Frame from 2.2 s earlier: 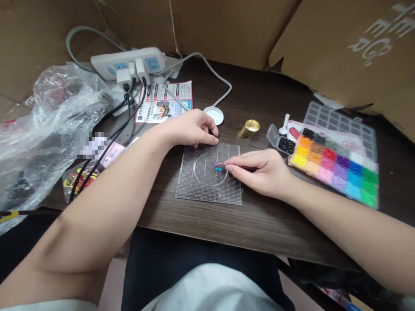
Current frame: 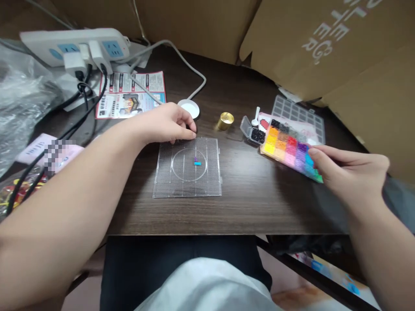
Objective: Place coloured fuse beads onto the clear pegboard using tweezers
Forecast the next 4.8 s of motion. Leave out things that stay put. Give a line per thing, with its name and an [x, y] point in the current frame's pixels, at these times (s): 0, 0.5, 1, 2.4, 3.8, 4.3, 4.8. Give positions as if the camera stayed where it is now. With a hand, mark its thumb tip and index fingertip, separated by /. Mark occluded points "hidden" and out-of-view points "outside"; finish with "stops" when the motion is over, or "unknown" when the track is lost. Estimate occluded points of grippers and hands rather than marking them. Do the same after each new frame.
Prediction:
pink tweezers: [309, 148] [316, 143] [316, 146] [205, 160] [316, 146] [318, 142] [208, 162]
right hand: [308, 152]/[308, 145] [319, 150]/[316, 148] [318, 155]/[316, 150] [208, 163]/[198, 167] [319, 148]/[315, 147] [321, 148]/[317, 146] [210, 167]/[201, 167]

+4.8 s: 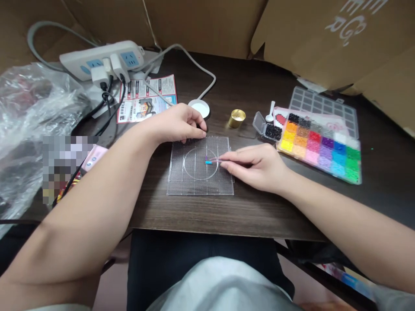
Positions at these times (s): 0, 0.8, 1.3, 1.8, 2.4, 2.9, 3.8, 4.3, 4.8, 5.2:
pink tweezers: [219, 160] [218, 158] [217, 158] [369, 117] [363, 132] [222, 153] [217, 155] stops
right hand: [221, 165]/[212, 165] [218, 161]/[210, 160] [219, 161]/[211, 161] [361, 124]/[357, 121] [360, 136]/[354, 139] [220, 160]/[218, 156] [218, 157]/[211, 158] stops

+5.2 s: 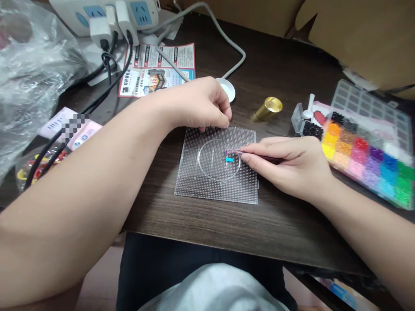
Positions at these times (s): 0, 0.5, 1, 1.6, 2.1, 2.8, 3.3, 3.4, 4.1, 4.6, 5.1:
pink tweezers: [240, 152] [240, 152] [241, 152] [266, 135] outside [332, 146] [253, 158] [250, 156] stops
right hand: [241, 156]/[231, 157] [242, 156]/[231, 157] [242, 156]/[230, 156] [268, 140]/[257, 144] outside unknown

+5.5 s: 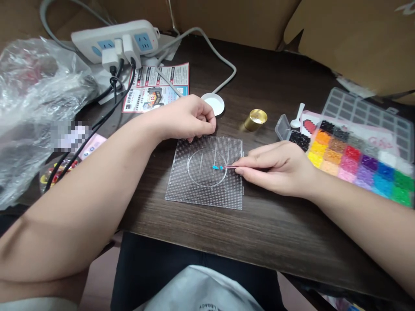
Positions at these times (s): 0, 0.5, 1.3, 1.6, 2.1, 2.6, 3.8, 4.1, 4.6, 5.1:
pink tweezers: [233, 168] [236, 169] [338, 214] [388, 213] [410, 194] [401, 203] [226, 166] [226, 167] [227, 167] [229, 168]
blue fuse bead: [221, 168] [224, 169] [320, 209] [370, 203] hidden hidden hidden hidden hidden hidden
right hand: [236, 170]/[225, 175] [240, 172]/[228, 174] [331, 222]/[322, 212] [381, 218]/[366, 211] [398, 197]/[395, 195] [390, 209]/[387, 205] [230, 171]/[220, 173] [230, 171]/[218, 174] [231, 170]/[220, 175] [234, 171]/[223, 176]

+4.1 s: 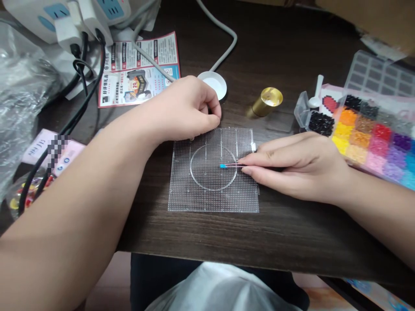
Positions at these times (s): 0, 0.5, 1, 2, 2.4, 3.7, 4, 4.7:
pink tweezers: [237, 165] [238, 165] [242, 166] outside outside [241, 168] stops
right hand: [243, 170]/[229, 175] [243, 168]/[231, 176] [247, 169]/[235, 178] outside outside [245, 171]/[232, 173] stops

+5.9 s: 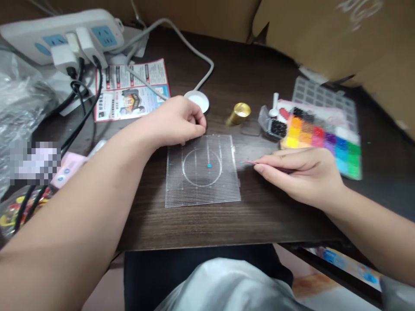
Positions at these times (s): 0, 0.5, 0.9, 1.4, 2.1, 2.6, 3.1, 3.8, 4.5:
pink tweezers: [254, 163] [359, 154] [382, 155] [224, 161] [222, 163] [222, 164] [303, 138] [366, 156] [223, 163]
right hand: [256, 166]/[248, 166] [355, 161]/[359, 160] [373, 162]/[378, 158] [223, 167]/[215, 167] [224, 167]/[214, 170] [224, 168]/[214, 172] [295, 148]/[298, 139] [351, 163]/[363, 159] [222, 166]/[212, 164]

